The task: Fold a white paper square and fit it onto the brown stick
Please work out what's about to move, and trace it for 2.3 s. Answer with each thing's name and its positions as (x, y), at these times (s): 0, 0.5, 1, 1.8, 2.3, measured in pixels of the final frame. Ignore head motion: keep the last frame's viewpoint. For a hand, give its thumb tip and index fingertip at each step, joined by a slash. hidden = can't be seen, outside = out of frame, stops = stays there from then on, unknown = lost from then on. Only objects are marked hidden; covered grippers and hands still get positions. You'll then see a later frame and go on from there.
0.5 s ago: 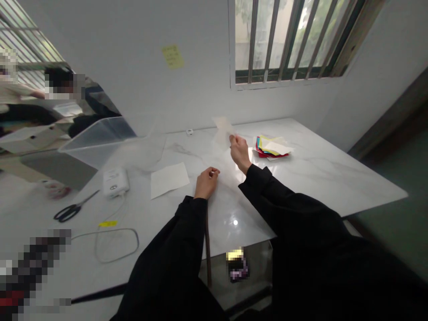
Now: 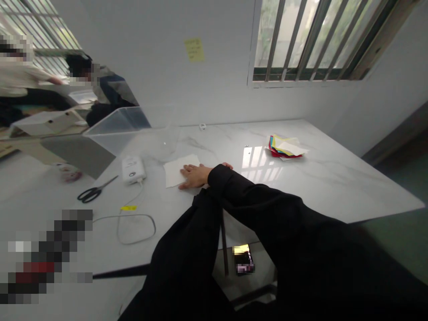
brown stick: (220, 229) (222, 229) (218, 227) (225, 219) (228, 210)
right hand: (181, 187)/(179, 173) (208, 168)/(204, 162) (274, 151)/(275, 143) (282, 150)/(277, 154) (281, 150)/(279, 151)

